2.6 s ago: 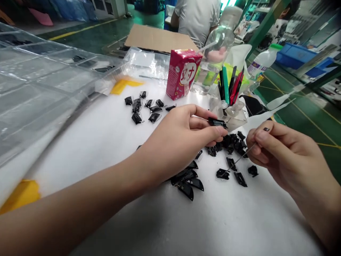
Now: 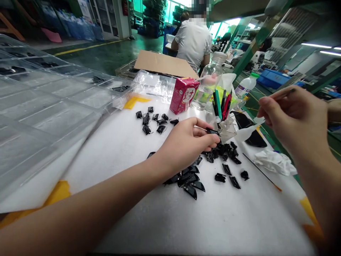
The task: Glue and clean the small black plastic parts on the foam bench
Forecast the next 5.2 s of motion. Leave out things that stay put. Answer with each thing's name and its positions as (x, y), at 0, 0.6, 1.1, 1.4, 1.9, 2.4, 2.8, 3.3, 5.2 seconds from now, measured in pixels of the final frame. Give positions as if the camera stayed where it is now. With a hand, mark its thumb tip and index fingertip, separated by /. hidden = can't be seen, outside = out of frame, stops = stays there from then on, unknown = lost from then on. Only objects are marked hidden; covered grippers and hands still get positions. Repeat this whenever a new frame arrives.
black plastic shell part: (213, 132) (211, 131) (211, 130) (211, 130) (210, 128) (209, 129) (209, 129) (210, 130) (239, 147)
small black plastic insert part: (220, 178) (220, 178) (220, 178) (220, 178) (220, 178) (220, 178) (220, 178) (220, 177) (245, 156)
thin metal applicator rod: (278, 98) (234, 118) (237, 142) (240, 161) (249, 147) (229, 121) hidden hidden (226, 116)
left hand: (222, 136)/(213, 132) (220, 136)/(213, 131) (219, 137)/(212, 131) (219, 137)/(214, 130) (217, 135)/(212, 129) (218, 133)/(211, 128) (219, 136)/(212, 130) (218, 136)/(212, 130) (233, 143)/(233, 151)
right hand: (250, 103)/(255, 110) (234, 120)/(240, 112) (271, 120)/(284, 128) (245, 142)/(253, 152) (261, 129)/(273, 138) (235, 118)/(248, 114) (226, 188)/(218, 177) (224, 184)/(217, 179) (258, 165)/(249, 150)

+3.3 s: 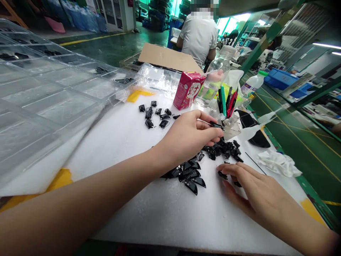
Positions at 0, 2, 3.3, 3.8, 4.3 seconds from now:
black plastic shell part: (216, 125) (247, 144) (247, 153) (247, 146) (239, 152)
small black plastic insert part: (222, 174) (251, 149) hidden hidden (243, 147)
left hand: (224, 132)/(218, 125) (241, 138)/(240, 147) (236, 153)/(237, 160) (253, 147)/(240, 159) (242, 150)/(233, 156)
right hand: (226, 181)/(219, 176) (263, 164)/(257, 147) unknown

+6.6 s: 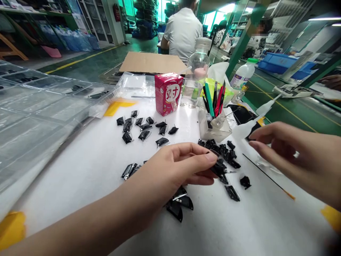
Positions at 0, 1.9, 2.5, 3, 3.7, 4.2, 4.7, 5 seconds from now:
black plastic shell part: (217, 166) (223, 169) (222, 176) (219, 177) (223, 177) (218, 178) (202, 157) hidden
left hand: (223, 160)/(217, 163) (238, 184)/(236, 174) (231, 194)/(229, 192) (222, 186)/(223, 184) (224, 182)/(220, 181) (218, 182)/(214, 182) (197, 149)/(195, 158) (146, 115)/(143, 118)
right hand: (250, 147)/(249, 142) (239, 179)/(228, 180) (235, 180)/(232, 181) (230, 178)/(219, 168) (239, 177)/(230, 172) (242, 177)/(234, 169) (236, 173)/(229, 161) (233, 168)/(233, 166)

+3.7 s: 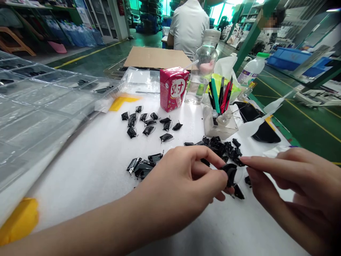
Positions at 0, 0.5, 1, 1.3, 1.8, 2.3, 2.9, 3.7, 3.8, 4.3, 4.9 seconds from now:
black plastic shell part: (229, 173) (224, 174) (207, 153) hidden hidden hidden hidden hidden hidden hidden hidden
thin metal applicator rod: (228, 117) (228, 117) (228, 117) (228, 117) hidden hidden hidden (236, 95) (239, 92) (242, 87) (246, 100)
left hand: (229, 178)/(226, 177) (224, 178)/(220, 178) (202, 145)/(201, 153) (151, 110)/(147, 112) (143, 103)/(139, 100) (143, 101)/(140, 97) (145, 100)/(142, 97) (147, 100)/(144, 97) (147, 100)/(144, 97) (151, 97)/(150, 94) (241, 158)/(222, 123)
right hand: (245, 174)/(236, 168) (248, 174)/(241, 166) (242, 170)/(235, 158) (238, 165)/(237, 163) (251, 145)/(251, 152) (204, 93)/(206, 88) (198, 88)/(204, 88) (247, 71)/(250, 73) (252, 66)/(254, 70) (277, 40)/(270, 60) (305, 37)/(280, 68)

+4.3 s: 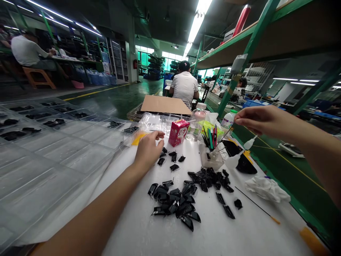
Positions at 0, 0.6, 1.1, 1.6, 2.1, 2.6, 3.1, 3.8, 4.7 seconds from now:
thin metal applicator rod: (224, 136) (225, 145) (210, 156) (208, 162) (226, 181) (224, 186) (208, 177) (200, 181) outside
red craft knife: (215, 137) (215, 137) (215, 137) (215, 137) (215, 137) (215, 137) (215, 137) (218, 136) outside
left hand: (170, 138)/(168, 135) (220, 174)/(213, 159) (191, 148)/(196, 150) (189, 143)/(193, 144) (221, 165)/(228, 164) (224, 172)/(228, 169) (212, 157)/(211, 162) (206, 155)/(203, 162) outside
right hand: (233, 121)/(234, 125) (237, 129)/(236, 134) (230, 162)/(237, 169) (226, 178)/(241, 202) (228, 194)/(238, 217) (224, 191)/(234, 216) (218, 165)/(215, 174) (213, 124)/(215, 122) outside

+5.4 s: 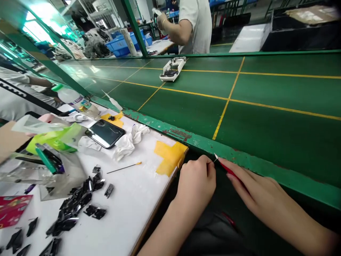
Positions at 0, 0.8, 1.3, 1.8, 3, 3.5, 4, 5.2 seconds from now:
thin metal applicator rod: (215, 160) (213, 152) (214, 155) (215, 154) (216, 155) (216, 157) (216, 157) outside
red craft knife: (229, 171) (230, 161) (231, 165) (232, 165) (234, 165) (233, 167) (233, 169) outside
left hand: (213, 165)/(217, 173) (207, 155)/(212, 164) (208, 158)/(212, 166) (207, 157)/(212, 166) (209, 158)/(212, 166) (210, 161)/(216, 166) (213, 162)/(217, 168) outside
right hand: (232, 179)/(218, 160) (231, 169)/(217, 157) (230, 171)/(216, 157) (232, 172)/(219, 158) (232, 176)/(218, 161) (231, 174)/(219, 159) (232, 174)/(221, 161) outside

